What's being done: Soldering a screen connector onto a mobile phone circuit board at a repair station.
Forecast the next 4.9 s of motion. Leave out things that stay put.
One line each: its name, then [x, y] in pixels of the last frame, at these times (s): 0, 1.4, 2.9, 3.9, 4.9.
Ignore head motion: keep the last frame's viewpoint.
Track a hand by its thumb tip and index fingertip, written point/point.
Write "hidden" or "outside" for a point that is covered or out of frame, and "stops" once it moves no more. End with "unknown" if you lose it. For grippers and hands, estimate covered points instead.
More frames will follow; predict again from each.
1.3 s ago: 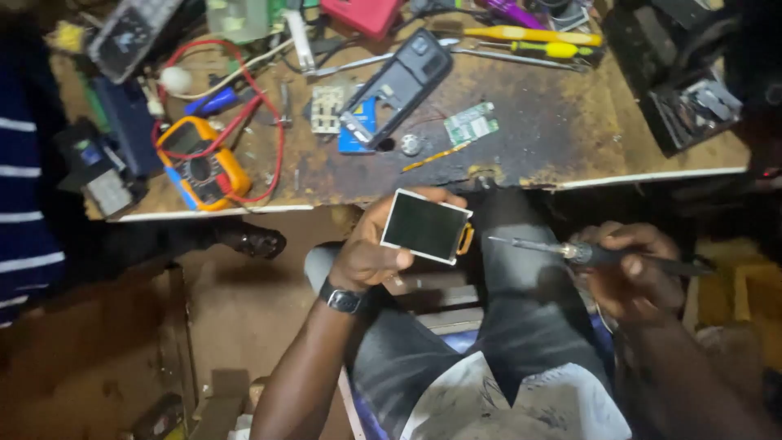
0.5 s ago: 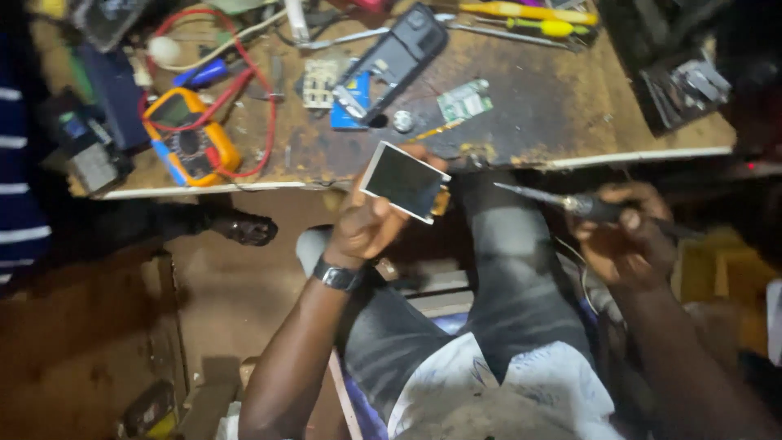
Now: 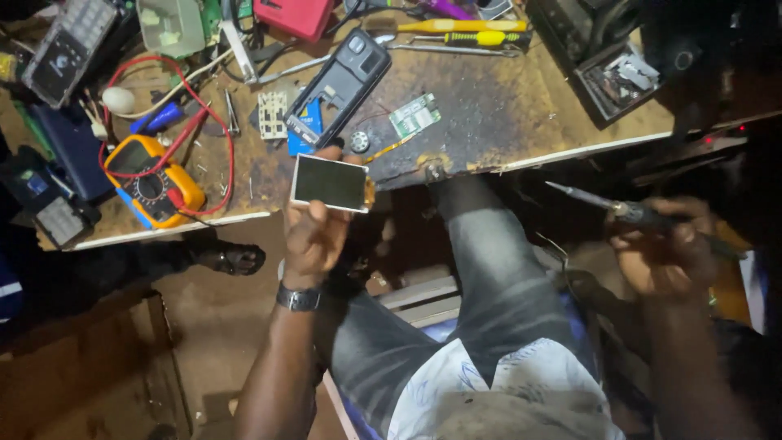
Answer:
small LCD screen with white back: [331, 183] [347, 189] [375, 215] [312, 181] [380, 160]
black-handled soldering iron: [639, 214] [480, 99] [428, 97] [396, 129] [443, 87]
small green phone circuit board: [414, 116] [414, 116] [413, 135] [427, 127] [424, 126]
left hand: [318, 207]/[334, 152] [347, 190]/[347, 194] [378, 213]/[379, 214] [309, 185]/[297, 176] [399, 180]/[362, 145]
right hand: [684, 232]/[671, 211] [466, 148]/[464, 125] [420, 143]/[409, 124] [395, 177]/[383, 160] [425, 140]/[432, 108]

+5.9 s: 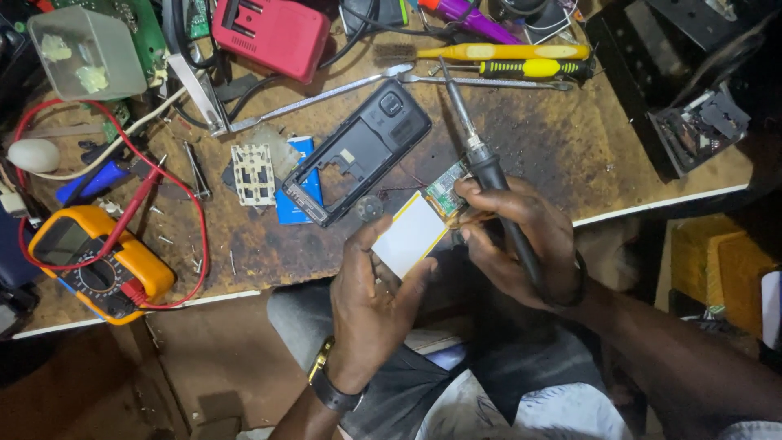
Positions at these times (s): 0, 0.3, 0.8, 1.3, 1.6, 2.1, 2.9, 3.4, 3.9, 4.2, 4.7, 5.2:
black-handled soldering iron: [484, 165] [477, 166] [488, 177] [482, 172] [547, 225] [542, 238] [521, 244] [528, 238] [526, 239] [523, 241] [514, 246] [513, 243]
right hand: [468, 225]/[473, 198] [465, 227]/[471, 202] [476, 228]/[474, 211] [485, 229]/[468, 203] [556, 259]/[540, 229] [565, 278]/[568, 241] [535, 276]/[539, 247] [544, 272]/[551, 248] [544, 272]/[551, 251] [538, 271]/[542, 250] [529, 278]/[533, 256] [528, 276]/[530, 253]

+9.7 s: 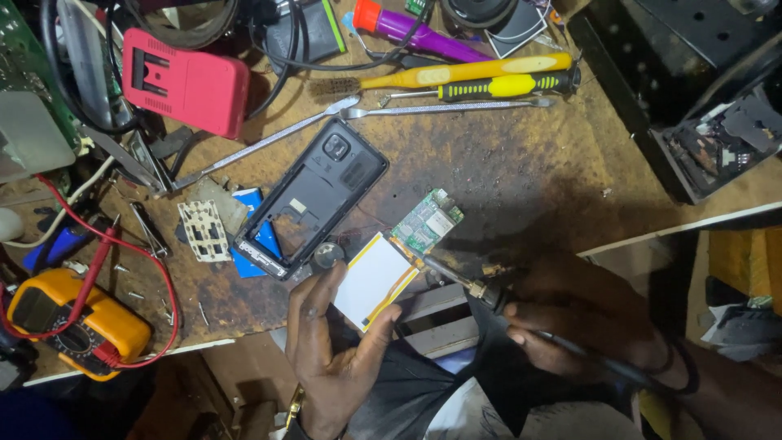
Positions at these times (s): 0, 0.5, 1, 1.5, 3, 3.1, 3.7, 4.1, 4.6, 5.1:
small LCD screen with white back: [375, 281] [375, 281] [376, 281] [376, 281] [378, 281] [378, 280] [378, 280] [372, 285] [357, 288] [376, 281]
black-handled soldering iron: [492, 296] [495, 297] [499, 301] [501, 302] [504, 300] [504, 301] [509, 298] [521, 297] [528, 304] [498, 313]
left hand: [391, 315]/[336, 271] [390, 313]/[334, 269] [391, 314]/[336, 268] [391, 313]/[335, 269] [394, 314]/[337, 270] [394, 313]/[338, 269] [391, 315]/[336, 268] [384, 323]/[338, 267] [369, 328]/[328, 270] [395, 319]/[344, 260]
right hand: [511, 328]/[510, 313] [515, 330]/[516, 317] [519, 331]/[519, 319] [525, 335]/[524, 320] [530, 338]/[530, 319] [528, 335]/[530, 318] [539, 344]/[534, 310] [529, 332]/[552, 308] [545, 338]/[553, 314] [501, 348]/[522, 333]

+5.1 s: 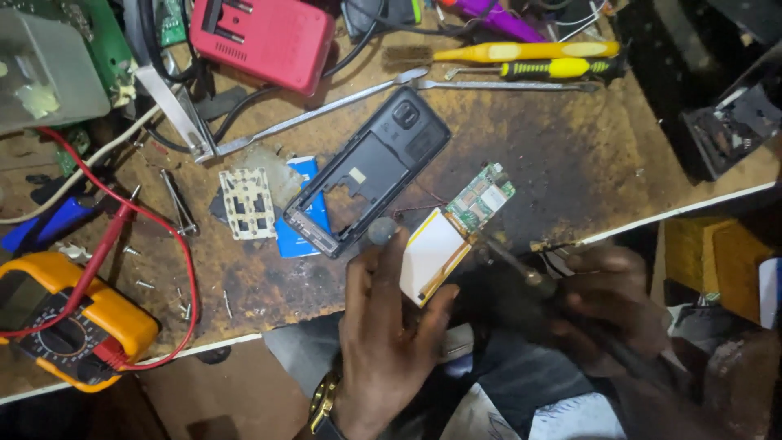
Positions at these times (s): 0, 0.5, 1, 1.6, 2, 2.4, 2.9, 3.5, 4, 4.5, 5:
black-handled soldering iron: [546, 290] [532, 283] [530, 282] [534, 284] [528, 280] [527, 280] [530, 283] [528, 280] [526, 280] [525, 278] [529, 284]
right hand: [552, 324]/[575, 305] [542, 315]/[561, 296] [533, 313]/[560, 299] [539, 319]/[564, 301] [532, 313]/[557, 298] [529, 311]/[553, 300] [535, 315]/[559, 300] [529, 311]/[554, 299] [528, 308]/[549, 299] [529, 308]/[546, 297] [528, 311]/[550, 303]

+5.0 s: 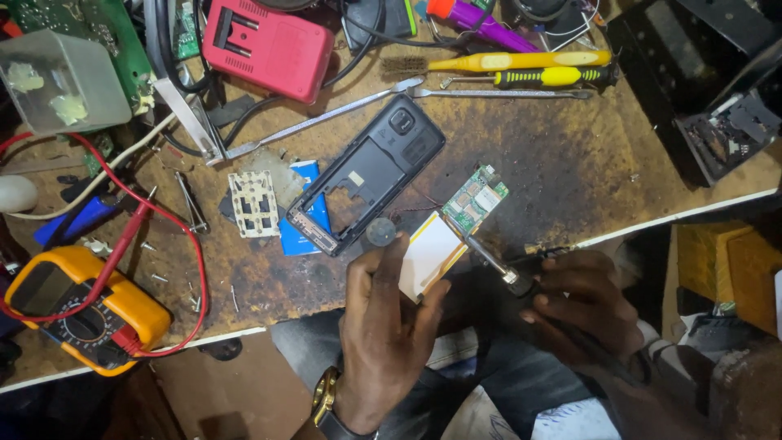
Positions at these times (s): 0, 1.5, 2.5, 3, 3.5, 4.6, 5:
small LCD screen with white back: [430, 255] [431, 254] [431, 255] [431, 254] [431, 254] [445, 240] [441, 244]
left hand: [440, 291]/[400, 240] [442, 289]/[401, 239] [445, 290]/[399, 235] [440, 289]/[402, 238] [441, 287]/[400, 237] [446, 242]/[436, 213] [466, 257]/[420, 213]

